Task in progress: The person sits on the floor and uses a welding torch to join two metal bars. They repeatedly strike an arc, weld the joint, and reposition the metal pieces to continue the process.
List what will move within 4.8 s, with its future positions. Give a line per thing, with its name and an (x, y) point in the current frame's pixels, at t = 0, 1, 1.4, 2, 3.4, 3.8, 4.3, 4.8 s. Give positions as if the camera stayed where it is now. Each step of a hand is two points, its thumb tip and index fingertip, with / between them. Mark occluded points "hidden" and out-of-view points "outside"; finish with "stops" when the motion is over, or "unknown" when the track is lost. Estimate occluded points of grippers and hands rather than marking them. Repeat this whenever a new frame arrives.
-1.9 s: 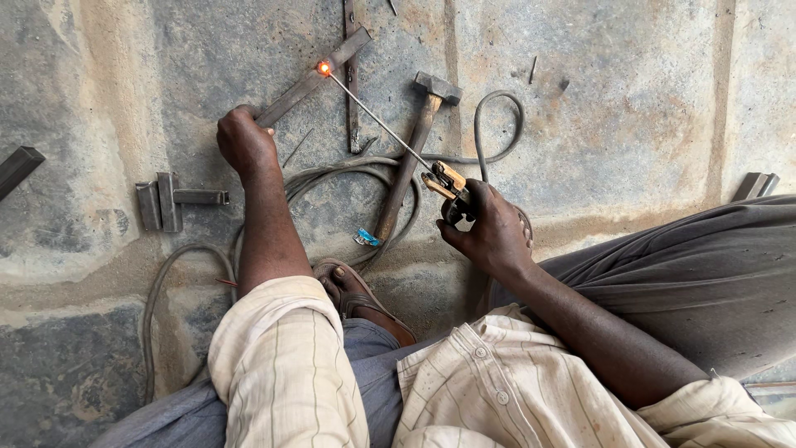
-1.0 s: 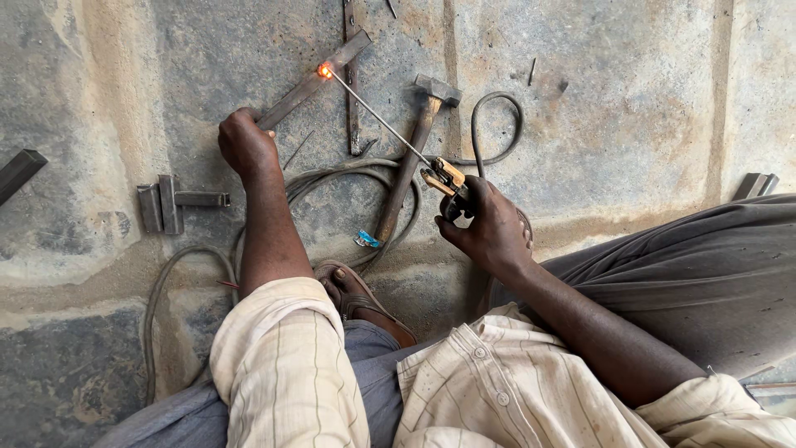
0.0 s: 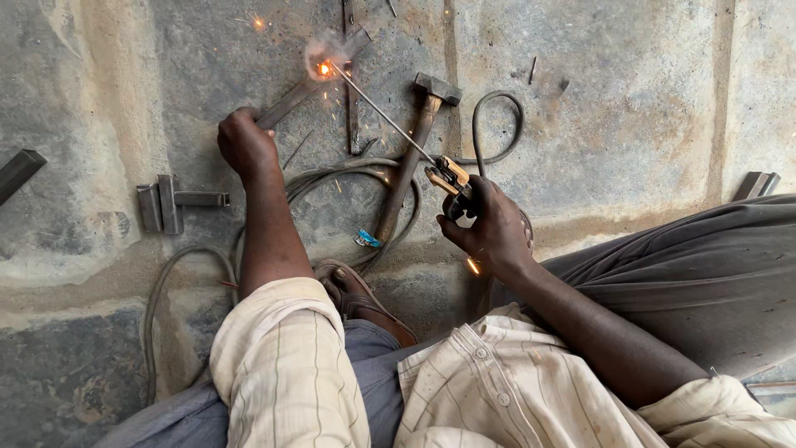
right hand: (442, 220)/(456, 190) (439, 223)/(458, 186) (443, 218)/(462, 171) (440, 219)/(456, 183) stops

